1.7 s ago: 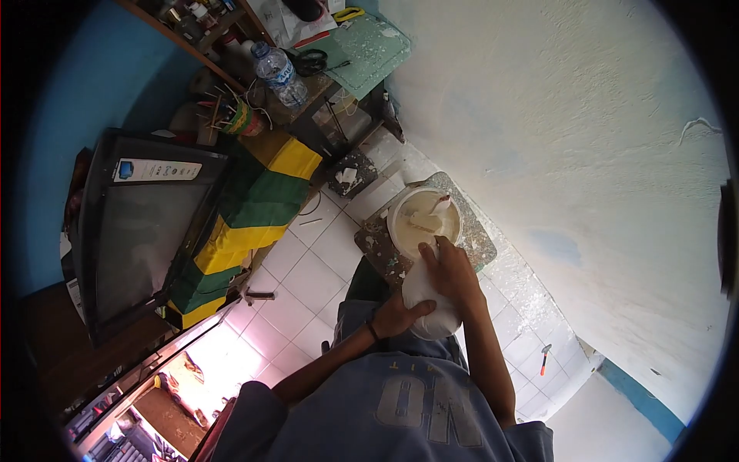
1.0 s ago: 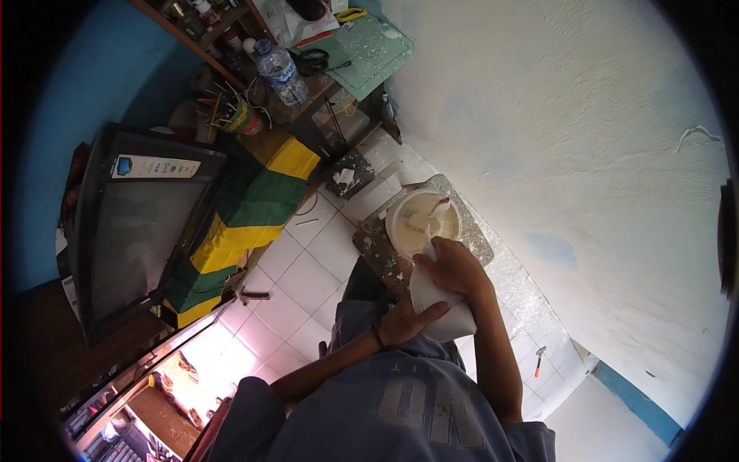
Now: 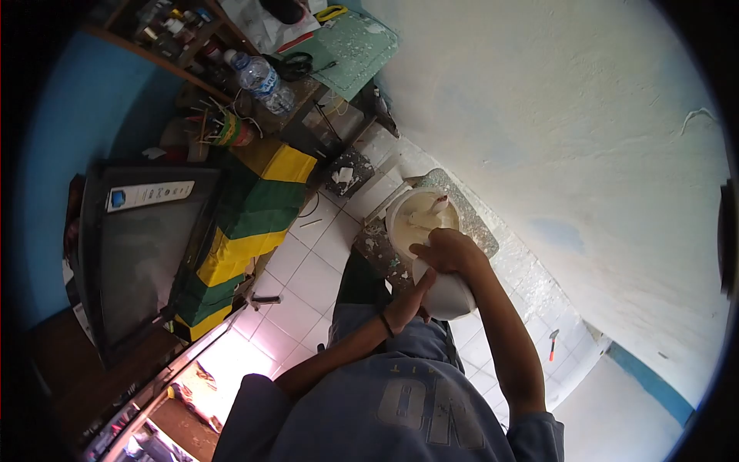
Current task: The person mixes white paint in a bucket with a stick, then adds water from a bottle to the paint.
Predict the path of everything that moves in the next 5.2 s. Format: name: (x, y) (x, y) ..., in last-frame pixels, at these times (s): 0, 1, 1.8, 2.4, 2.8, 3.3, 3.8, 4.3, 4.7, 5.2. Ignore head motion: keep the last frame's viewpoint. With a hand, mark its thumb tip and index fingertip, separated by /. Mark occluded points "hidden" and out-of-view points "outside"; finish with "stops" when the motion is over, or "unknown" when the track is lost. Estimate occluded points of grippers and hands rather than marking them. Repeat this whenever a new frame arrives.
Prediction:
white plastic paint bag: (446, 293) (426, 296) (429, 295) (428, 296) (428, 298) stops
left hand: (428, 268)/(439, 283) (423, 272)/(422, 276) (428, 276)/(419, 269) (428, 275)/(419, 270) (425, 279)/(417, 271) (425, 277)/(419, 267) (424, 286)/(417, 274) (421, 280)/(416, 271) (422, 279)/(416, 268) (425, 283)/(422, 286)
right hand: (417, 249)/(435, 254) (417, 243)/(421, 245) (413, 235)/(422, 249) (415, 231)/(420, 245) (414, 236)/(421, 249) (420, 238)/(424, 248) (422, 242)/(427, 251) (420, 234)/(424, 246) stops

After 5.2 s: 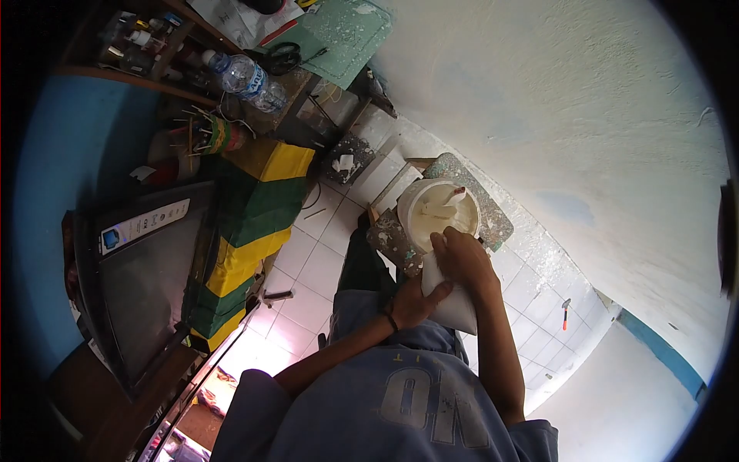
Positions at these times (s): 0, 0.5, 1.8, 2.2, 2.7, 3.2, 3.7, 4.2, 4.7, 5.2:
left hand: (449, 283)/(445, 283) (456, 287)/(447, 269) (451, 278)/(439, 256) (452, 279)/(441, 260) (451, 280)/(446, 268) (449, 278)/(444, 264) (446, 276)/(445, 267) (442, 274)/(439, 271) (440, 272)/(436, 273) (447, 271)/(445, 266)

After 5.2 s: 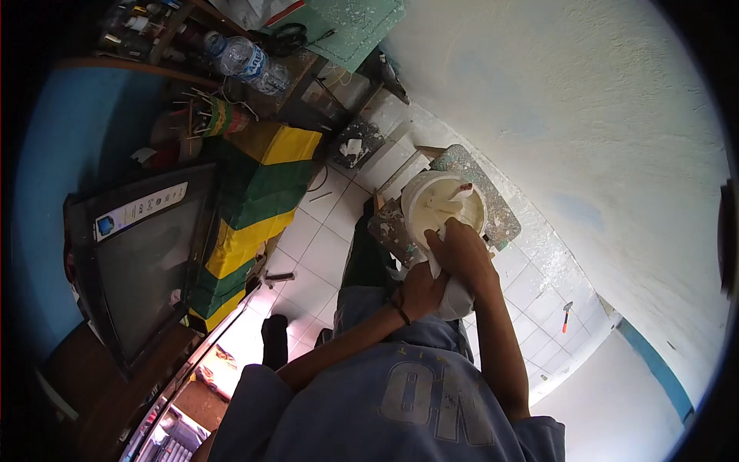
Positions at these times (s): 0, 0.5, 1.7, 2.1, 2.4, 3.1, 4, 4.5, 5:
white plastic paint bag: (451, 296) (454, 292) (434, 275) (435, 282) (438, 284) (437, 280) (435, 279) (436, 278) (432, 272)
left hand: (447, 271)/(445, 265) (449, 267)/(444, 266) (445, 284)/(441, 264) (446, 291)/(445, 268) (447, 292)/(447, 284) (447, 286)/(443, 282) (445, 287)/(443, 277) (434, 287)/(441, 266) (431, 280)/(437, 261)
right hand: (430, 232)/(449, 237) (434, 229)/(445, 236) (443, 238)/(448, 246) (445, 240)/(451, 248) (445, 236)/(452, 245) (441, 228)/(447, 238) (439, 233)/(447, 243) (453, 260)/(455, 247) (450, 264)/(467, 232)

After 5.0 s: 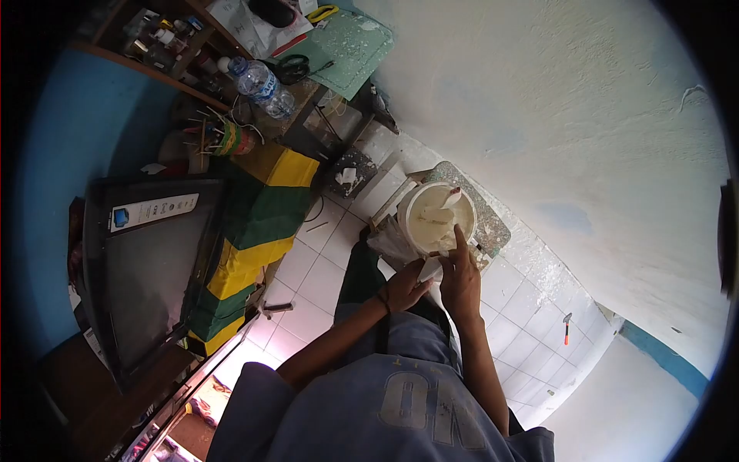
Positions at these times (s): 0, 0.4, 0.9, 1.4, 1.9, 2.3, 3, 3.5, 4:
white plastic paint bag: (431, 271) (433, 279) (457, 269) (535, 244) (489, 47) outside (316, 26) (327, 28) (322, 34)
left hand: (431, 282)/(434, 264) (432, 291)/(429, 264) (433, 304)/(433, 275) (393, 291)/(391, 278) (347, 197)/(344, 191) (339, 26)/(295, 15) (319, 30)/(294, 30) (340, 28)/(314, 14) (346, 41)/(325, 27)
right hand: (447, 259)/(459, 227) (457, 267)/(466, 241) (491, 288)/(494, 276) (590, 249)/(607, 227) outside outside outside outside (327, 11)/(312, 0)

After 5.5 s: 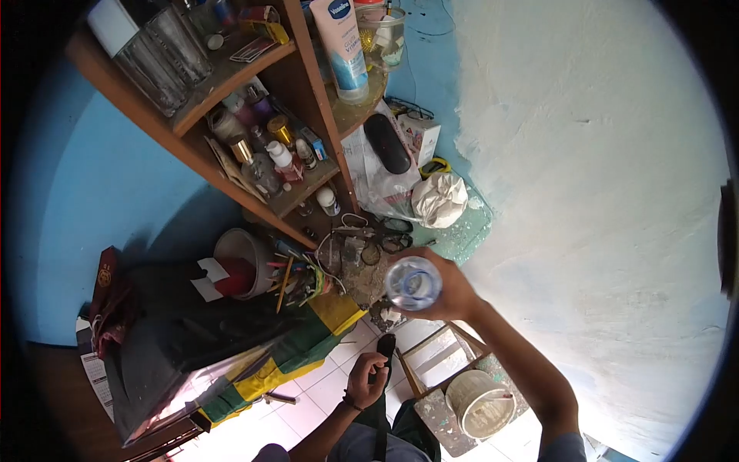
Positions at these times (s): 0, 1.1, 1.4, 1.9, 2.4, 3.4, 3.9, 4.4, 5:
clear plastic water bottle: (412, 284) (544, 423) (539, 429) (535, 428) (537, 422) (535, 424) (538, 428) stops
paint-covered stirring stick: (497, 396) (502, 385) (492, 403) (486, 419) (484, 414) stops
left hand: (387, 368)/(384, 359) (507, 407)/(517, 399) (502, 419)/(507, 412) (493, 437)/(496, 434) (490, 432)/(492, 428) (488, 434)/(489, 430) (488, 433)/(489, 429) stops
right hand: (402, 311)/(402, 257) (529, 435)/(554, 415) (525, 440)/(551, 419) (530, 437)/(550, 418) (534, 431)/(544, 413) (532, 434)/(542, 417) (533, 437)/(543, 420) stops

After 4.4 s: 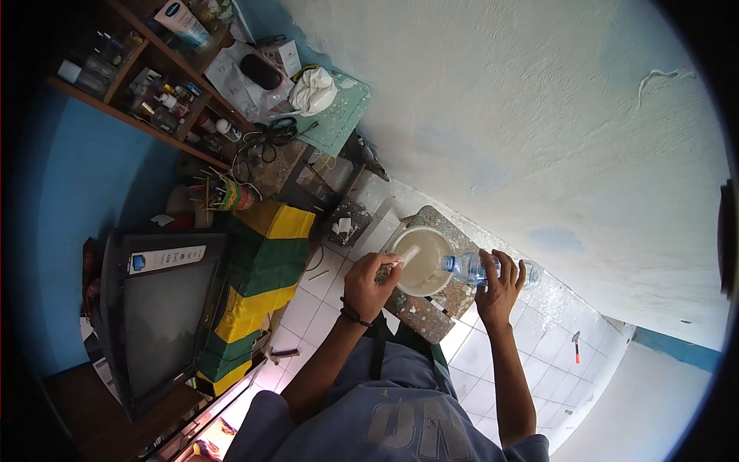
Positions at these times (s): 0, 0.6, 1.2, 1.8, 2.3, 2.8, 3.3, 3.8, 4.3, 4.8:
clear plastic water bottle: (488, 269) (489, 270) (492, 270) (490, 267) (488, 269) (478, 269) (484, 271) (487, 271) (484, 263) (371, 133)
right hand: (489, 283)/(485, 253) (490, 285)/(487, 254) (490, 284)/(485, 253) (490, 281)/(484, 251) (487, 285)/(487, 253) (480, 282)/(490, 253) (485, 283)/(485, 255) (489, 285)/(482, 254) (473, 274)/(496, 248) (355, 160)/(366, 108)

